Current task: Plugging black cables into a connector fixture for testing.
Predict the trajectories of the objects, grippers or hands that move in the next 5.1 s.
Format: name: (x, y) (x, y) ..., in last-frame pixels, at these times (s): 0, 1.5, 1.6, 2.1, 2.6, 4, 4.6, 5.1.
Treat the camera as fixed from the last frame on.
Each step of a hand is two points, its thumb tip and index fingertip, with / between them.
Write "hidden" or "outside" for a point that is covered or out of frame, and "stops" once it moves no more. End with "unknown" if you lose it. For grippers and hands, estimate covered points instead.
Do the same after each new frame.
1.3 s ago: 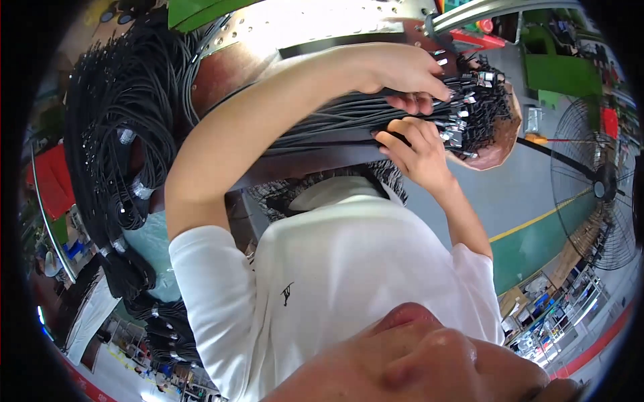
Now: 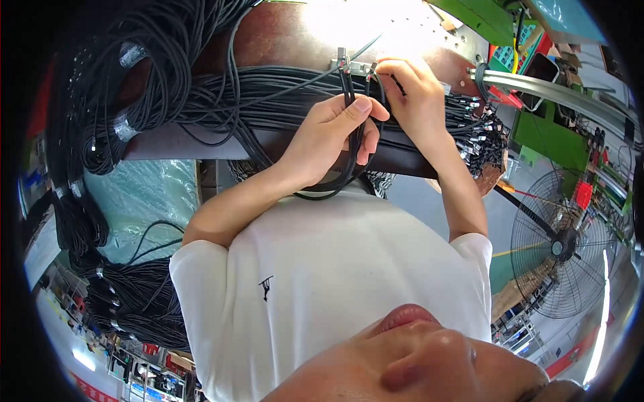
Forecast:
long metal fixture bar: (374, 69) (393, 76) (389, 71) (395, 72) (395, 73) (405, 77) (405, 77) hidden
long metal fixture bar: hidden hidden hidden hidden hidden hidden (363, 11) (383, 21)
bunch of four black cables: (354, 136) (384, 143) (386, 137) (396, 148) (391, 133) (391, 133) (391, 133) (373, 81)
bunch of four black cables: (236, 65) (236, 65) (236, 65) (236, 65) (236, 65) (367, 39) (77, 97) hidden
black plastic comb-shaped runner: hidden hidden hidden hidden hidden hidden (369, 22) (382, 31)
left hand: (366, 97)/(383, 121) (377, 92)/(388, 89) (366, 66)/(390, 69) (430, 115)/(422, 147) (347, 62)/(359, 48) outside unknown
right hand: (386, 77)/(386, 68) (425, 78)/(433, 73) (413, 81)/(422, 75) (426, 88)/(424, 76) (424, 89)/(429, 83) outside (404, 33)/(406, 16) outside

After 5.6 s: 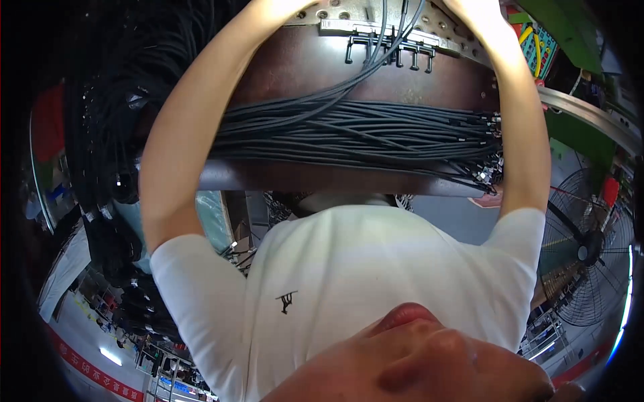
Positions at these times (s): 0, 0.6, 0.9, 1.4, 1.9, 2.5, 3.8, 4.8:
long metal fixture bar: (380, 33) (380, 33) (380, 33) (380, 33) (380, 33) (390, 38) (414, 39) (402, 106)
bunch of four black cables: (372, 66) (374, 64) (317, 78) stops
bunch of four black cables: hidden hidden hidden hidden hidden hidden (510, 167) (370, 145)
left hand: outside outside outside (262, 175)/(259, 168) (265, 160)/(263, 156) (422, 184)/(438, 127) (508, 187)/(499, 193) (383, 147)/(385, 145)
right hand: outside outside (458, 22)/(458, 7) (439, 181)/(444, 171) (446, 172)/(449, 162) (423, 54)/(448, 28) (409, 144)/(417, 129) (397, 114)/(394, 121)

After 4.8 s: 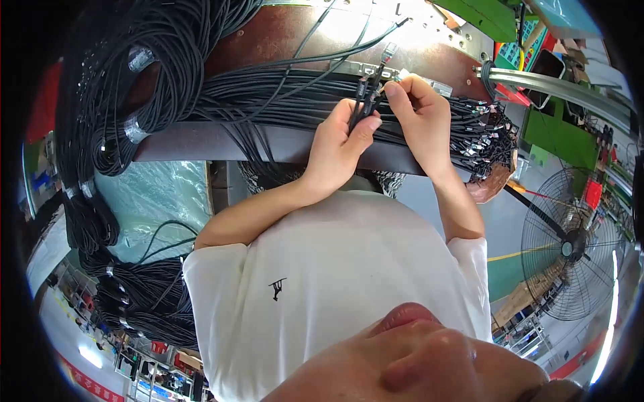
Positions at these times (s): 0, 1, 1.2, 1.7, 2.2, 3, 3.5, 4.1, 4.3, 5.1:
long metal fixture bar: (392, 76) (374, 70) (376, 70) (385, 72) (386, 72) (386, 69) (395, 74) (385, 69) (391, 73) (382, 72)
bunch of four black cables: (360, 116) (342, 132) (348, 130) (349, 136) (361, 135) (371, 133) (375, 117) (383, 127) (386, 129) (393, 129)
left hand: (373, 116)/(375, 117) (337, 97)/(360, 118) (351, 98)/(372, 123) (361, 103)/(379, 128) (370, 127)/(392, 142) (382, 133)/(393, 158) (385, 113)/(396, 131) (379, 89)/(403, 108) (386, 95)/(404, 115) (345, 24)/(348, 26)
right hand: (387, 86)/(384, 94) (380, 74)/(380, 64) (379, 76)/(378, 66) (390, 85)/(385, 64) (385, 77)/(392, 73) (392, 77)/(388, 70) (419, 96)/(421, 83) (413, 79)/(415, 76) (427, 82)/(428, 69) (418, 92)/(428, 83)

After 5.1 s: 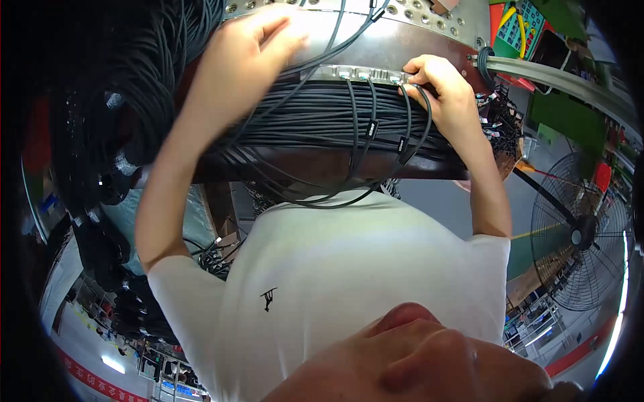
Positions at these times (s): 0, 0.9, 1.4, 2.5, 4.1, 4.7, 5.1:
long metal fixture bar: (362, 74) (382, 87) (363, 77) hidden hidden hidden hidden
bunch of four black cables: (327, 52) (292, 129) hidden hidden hidden hidden hidden
bunch of four black cables: (387, 136) (387, 136) (387, 136) (337, 47) (348, 48) (334, 52) (334, 52)
left hand: (308, 30)/(316, 30) (317, 38)/(316, 70) (217, 95)/(237, 103) outside outside (339, 76)/(357, 31) (237, 181)/(236, 174)
right hand: (407, 89)/(417, 78) outside (389, 87)/(407, 88) outside outside outside (478, 170)/(489, 158)

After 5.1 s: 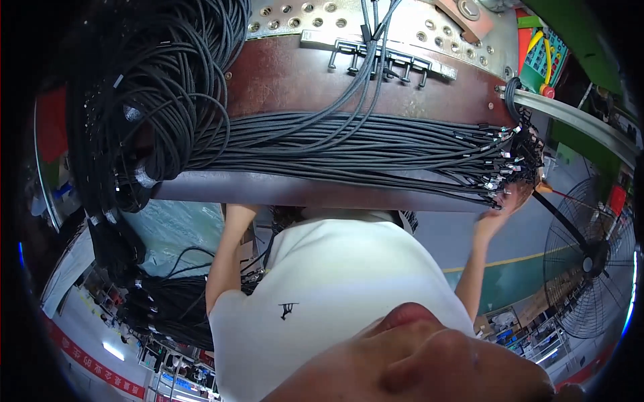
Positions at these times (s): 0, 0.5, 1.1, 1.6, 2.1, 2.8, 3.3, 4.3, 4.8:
long metal fixture bar: (380, 52) (380, 52) (380, 52) (398, 59) (416, 71) (416, 71) (383, 105) (383, 106) (390, 98)
bunch of four black cables: (366, 78) (366, 78) (366, 78) (276, 68) (297, 46) (293, 62) stops
bunch of four black cables: hidden hidden hidden hidden hidden (444, 172) (367, 148) (352, 163) (352, 164)
left hand: (260, 195)/(258, 188) (256, 179)/(256, 172) (326, 232)/(332, 202) (282, 135)/(270, 99) (275, 127)/(270, 112) (454, 187)/(455, 194) (371, 155)/(392, 163) (358, 158)/(375, 162) (344, 154)/(370, 159)
right hand: (497, 200)/(508, 187) (444, 183)/(448, 173) (429, 222)/(431, 208) (420, 57)/(430, 36) (519, 183)/(538, 181) (455, 121)/(463, 108) (414, 106)/(410, 88) (403, 101)/(404, 94) (387, 97)/(377, 86)

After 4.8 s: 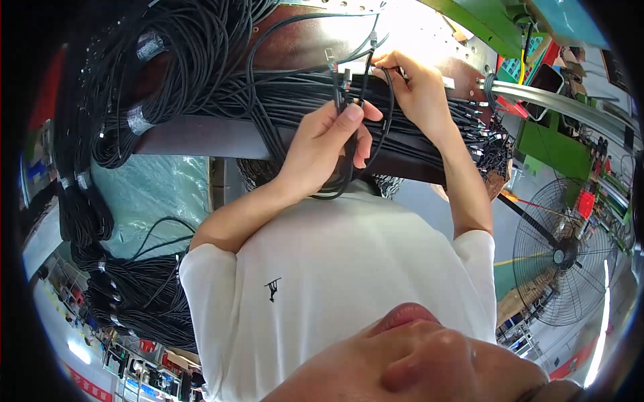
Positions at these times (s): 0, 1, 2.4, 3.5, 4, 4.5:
long metal fixture bar: (390, 72) (385, 77) (396, 81) (410, 83) stops
bunch of four black cables: (297, 40) (297, 40) (297, 40) (378, 44) (375, 58) (91, 83)
bunch of four black cables: (352, 126) (373, 130) (396, 127) (403, 133) stops
left hand: (356, 104)/(373, 117) (369, 100)/(386, 119) (392, 100)/(403, 121) outside (398, 36)/(407, 59) (67, 94)/(59, 86)
right hand: (385, 74)/(379, 63) (400, 86)/(396, 81) (418, 89)/(418, 80) outside outside (410, 46)/(413, 26)

